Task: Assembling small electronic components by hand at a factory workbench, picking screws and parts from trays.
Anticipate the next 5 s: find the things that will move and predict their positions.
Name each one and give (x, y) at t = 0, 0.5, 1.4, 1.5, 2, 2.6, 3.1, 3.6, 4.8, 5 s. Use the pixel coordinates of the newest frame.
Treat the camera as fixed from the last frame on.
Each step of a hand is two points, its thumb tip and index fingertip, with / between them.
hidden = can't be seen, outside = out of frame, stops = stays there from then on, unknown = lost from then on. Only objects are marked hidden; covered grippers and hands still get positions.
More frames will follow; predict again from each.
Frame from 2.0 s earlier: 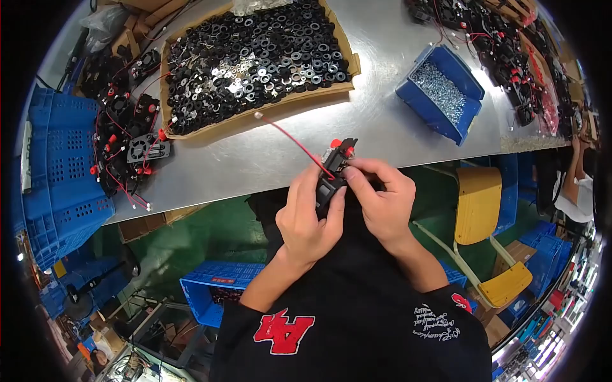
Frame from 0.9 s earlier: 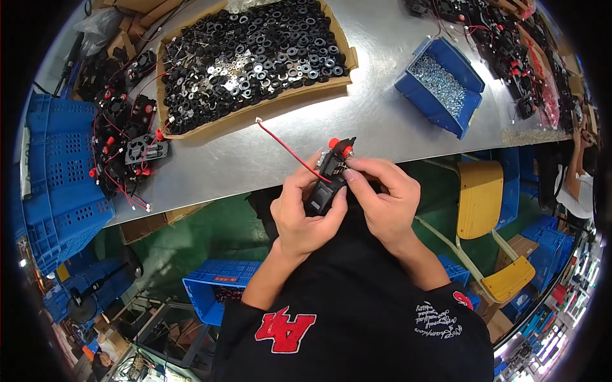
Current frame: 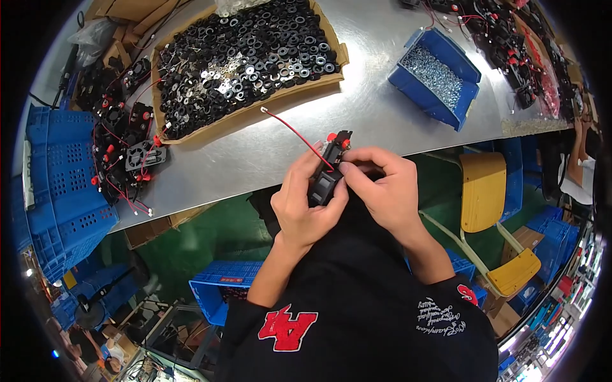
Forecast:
black fan panel assembly with red terminal and wire: (329, 170) (333, 168) (324, 156) (321, 154) (319, 155) (320, 157) (303, 163) (303, 155) stops
left hand: (341, 177)/(322, 154) (345, 173)/(326, 168) (328, 168)/(325, 156) (326, 171)/(321, 149) (321, 170)/(324, 150) (331, 175)/(317, 151) (283, 182)/(305, 147) (272, 170)/(293, 143) (255, 164)/(308, 147) (258, 164)/(306, 142)
right hand: (347, 167)/(346, 157) (352, 157)/(346, 156) (357, 155)/(352, 148) (359, 153)/(352, 140) (348, 155)/(339, 143) (354, 166)/(350, 158) (349, 169)/(343, 157) (342, 168)/(345, 152) (353, 173)/(357, 153) (351, 171)/(352, 155)

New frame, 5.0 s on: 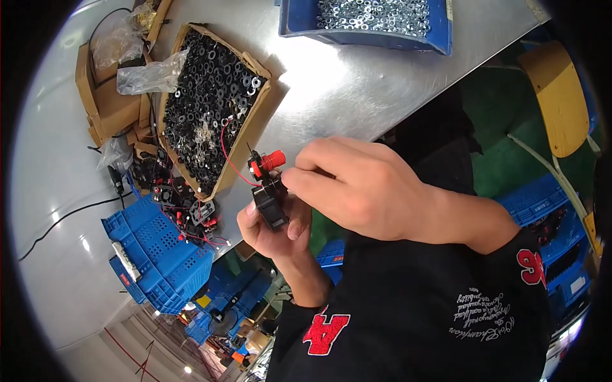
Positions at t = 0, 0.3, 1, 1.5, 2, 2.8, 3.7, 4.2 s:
black fan panel assembly with red terminal and wire: (268, 190) (278, 177) (305, 169) (271, 142) (259, 166) (267, 156) (265, 149) (276, 160)
small silver nut: hidden hidden (319, 163) (338, 183) (353, 199) hidden (371, 188) (274, 152)
left hand: (248, 210)/(278, 169) (261, 203)/(275, 150) (324, 178)/(290, 154) (284, 149)/(265, 136) (263, 174)/(253, 157) (274, 163)/(262, 147) (274, 158)/(263, 142) (290, 160)/(254, 155)
right hand: (318, 189)/(304, 177) (327, 164)/(317, 155) (332, 166)/(322, 161) (343, 111)/(335, 99) (387, 173)/(382, 167) (393, 179)/(390, 173) (382, 181)/(376, 175) (284, 150)/(280, 140)

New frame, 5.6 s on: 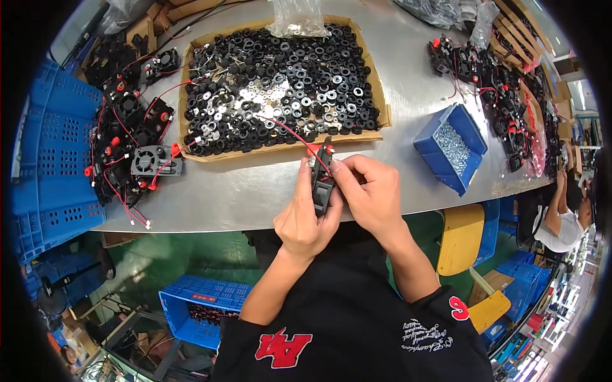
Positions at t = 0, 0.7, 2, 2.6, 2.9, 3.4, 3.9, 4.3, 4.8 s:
black fan panel assembly with red terminal and wire: (322, 178) (296, 181) (291, 177) (294, 176) (295, 176) (297, 178) (290, 176) (291, 176) (302, 168)
small silver nut: hidden (324, 155) hidden (306, 172) (308, 165) (310, 165) (304, 169) (303, 168) hidden
left hand: (329, 186)/(302, 163) (314, 189)/(281, 168) (308, 185)/(275, 163) stops
right hand: (339, 163)/(339, 168) (348, 161)/(348, 154) (343, 168)/(348, 161) (318, 170)/(313, 161) (315, 166)/(311, 158) (317, 162)/(313, 157) (315, 167)/(312, 160) (314, 170)/(307, 158) (318, 157)/(307, 150)

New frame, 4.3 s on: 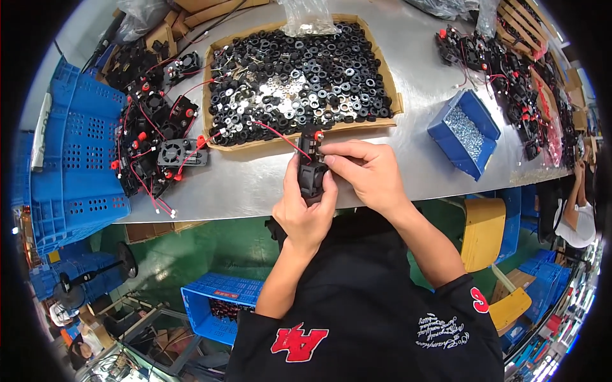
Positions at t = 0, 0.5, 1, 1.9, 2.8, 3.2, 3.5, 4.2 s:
black fan panel assembly with red terminal and wire: (312, 164) (322, 155) (307, 156) (319, 161) stops
small silver nut: (322, 156) hidden hidden (367, 144) hidden hidden hidden hidden
left hand: (329, 172)/(297, 153) (327, 161)/(307, 133) (324, 173)/(303, 152) (334, 175)/(311, 153) (338, 177)/(317, 152) stops
right hand: (333, 158)/(326, 147) (336, 144)/(326, 139) (362, 153)/(359, 150) (401, 151)/(403, 147) (385, 154)/(388, 148) (387, 155)/(385, 150) (387, 157)/(383, 149) (367, 159)/(366, 151)

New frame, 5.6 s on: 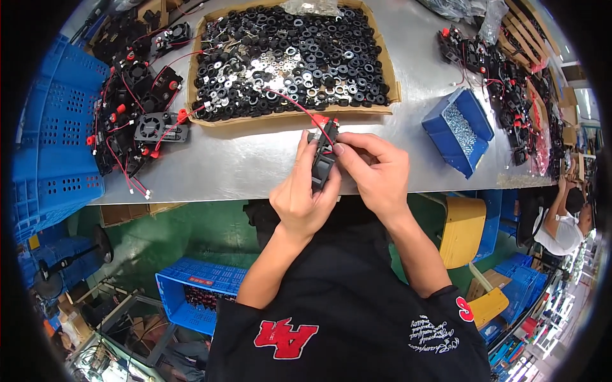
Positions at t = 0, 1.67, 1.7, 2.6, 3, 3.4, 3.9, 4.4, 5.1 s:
black fan panel assembly with red terminal and wire: (324, 156) (315, 153) (316, 152) (217, 123) (97, 98) hidden hidden hidden hidden
black fan panel assembly with red terminal and wire: hidden hidden hidden (513, 132) (513, 132) (512, 116) (523, 131) (283, 188) (276, 231)
left hand: (329, 162)/(311, 138) (324, 164)/(305, 140) (325, 163)/(305, 139) (230, 134)/(217, 123) (100, 101)/(74, 114) (231, 139)/(217, 123) (309, 162)/(308, 156) (301, 194)/(293, 164) (265, 214)/(285, 205)
right hand: (344, 144)/(342, 135) (342, 154)/(336, 146) (342, 152)/(336, 145) (369, 186)/(367, 180) (490, 140)/(496, 141) (505, 116)/(509, 125) (529, 143)/(529, 133) (320, 217)/(301, 182) (249, 59)/(243, 53)

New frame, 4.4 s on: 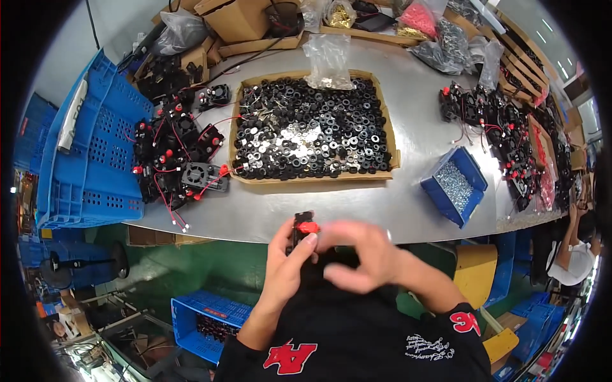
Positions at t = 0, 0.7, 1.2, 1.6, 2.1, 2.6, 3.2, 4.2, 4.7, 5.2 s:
black fan panel assembly with red terminal and wire: (303, 236) (295, 268) (297, 279) (297, 287) (304, 286) (310, 275) (312, 278) (318, 279) (309, 282) hidden
black terminal post with metal screw: hidden hidden (299, 226) (304, 246) (315, 246) (322, 234) (325, 239) (330, 239) (321, 242) hidden
left hand: (317, 242)/(313, 217) (288, 254)/(304, 249) (290, 232)/(299, 226) (296, 238)/(315, 246) (304, 247)/(322, 244) (311, 234)/(330, 233) (316, 237)/(331, 240) (322, 237)/(336, 239) (313, 239)/(328, 240) unknown
right hand: (330, 260)/(317, 232) (281, 125)/(276, 118) (315, 224)/(307, 215) (326, 159)/(330, 153) (342, 149)/(336, 143) (351, 136)/(352, 133) (348, 142)/(341, 131) (359, 138)/(356, 129) (363, 137)/(365, 130) (366, 119)/(365, 113)

